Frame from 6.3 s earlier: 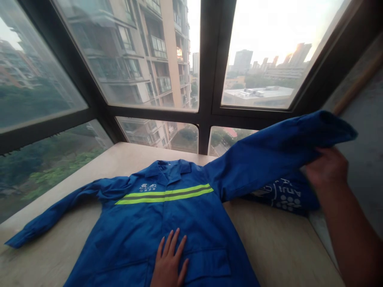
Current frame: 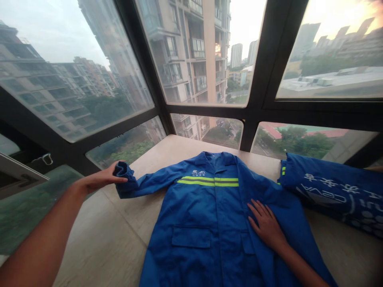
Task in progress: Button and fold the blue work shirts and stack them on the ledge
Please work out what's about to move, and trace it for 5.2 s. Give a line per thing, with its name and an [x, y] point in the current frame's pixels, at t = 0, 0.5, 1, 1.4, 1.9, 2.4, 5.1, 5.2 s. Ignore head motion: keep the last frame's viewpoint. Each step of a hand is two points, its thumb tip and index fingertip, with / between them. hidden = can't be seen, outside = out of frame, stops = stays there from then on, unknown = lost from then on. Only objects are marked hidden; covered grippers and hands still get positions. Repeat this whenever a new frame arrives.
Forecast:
blue work shirt with yellow reflective stripes: [215, 218] [215, 218] [215, 220] [214, 222] [211, 229] [211, 231] [220, 233] [218, 234]
left hand: [127, 180]/[125, 165] [100, 141]/[91, 145] unknown
right hand: [250, 218]/[248, 205] [250, 217]/[247, 204] [251, 218]/[248, 205] [217, 173]/[217, 166] [176, 101]/[176, 102] [177, 121]/[179, 121] outside outside

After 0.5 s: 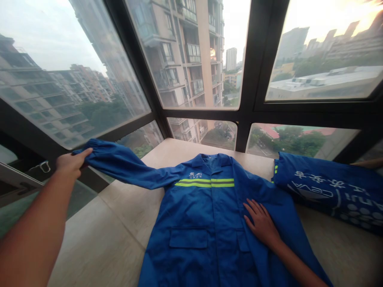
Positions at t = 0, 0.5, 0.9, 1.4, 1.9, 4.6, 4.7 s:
blue work shirt with yellow reflective stripes: [212, 219] [210, 220] [207, 221] [203, 227] [203, 228] [216, 234] [215, 234]
right hand: [246, 217]/[243, 204] [246, 217]/[244, 205] [212, 174]/[211, 167] [168, 108]/[169, 109] [169, 127]/[172, 126] outside outside

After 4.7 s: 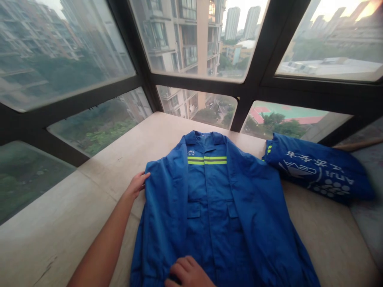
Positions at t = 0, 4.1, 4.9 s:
left hand: [153, 175]/[151, 173] [201, 245]/[196, 235] unknown
right hand: [167, 285]/[169, 286] [284, 220]/[279, 208] [284, 225]/[280, 213]

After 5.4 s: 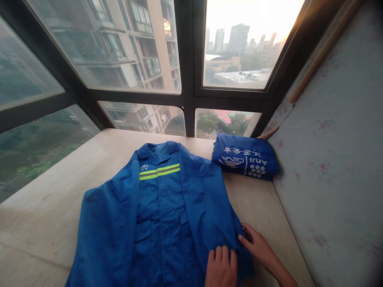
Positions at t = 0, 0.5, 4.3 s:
blue work shirt with yellow reflective stripes: [160, 217] [161, 218] [149, 213]
left hand: [242, 283]/[233, 252] [233, 260]/[230, 254] unknown
right hand: [239, 235]/[236, 226] [242, 243]/[237, 226] [163, 167]/[163, 166]

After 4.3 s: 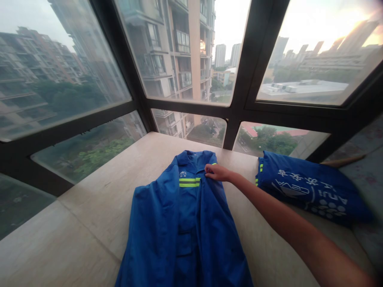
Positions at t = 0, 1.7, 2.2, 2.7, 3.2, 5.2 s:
blue work shirt with yellow reflective stripes: [191, 223] [192, 229] [190, 227] [192, 229] [207, 233] [215, 215]
right hand: [207, 176]/[206, 175] [213, 181]/[212, 172] [218, 173]/[221, 173] [229, 190]/[230, 187] [240, 200]/[241, 189] [204, 178]/[204, 171]

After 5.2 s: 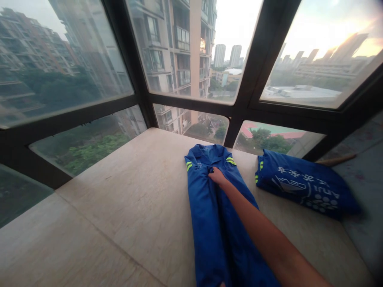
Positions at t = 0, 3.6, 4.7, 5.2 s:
blue work shirt with yellow reflective stripes: [218, 209] [229, 230] [220, 217] [221, 224]
right hand: [207, 174]/[206, 167] [278, 283]/[270, 257] unknown

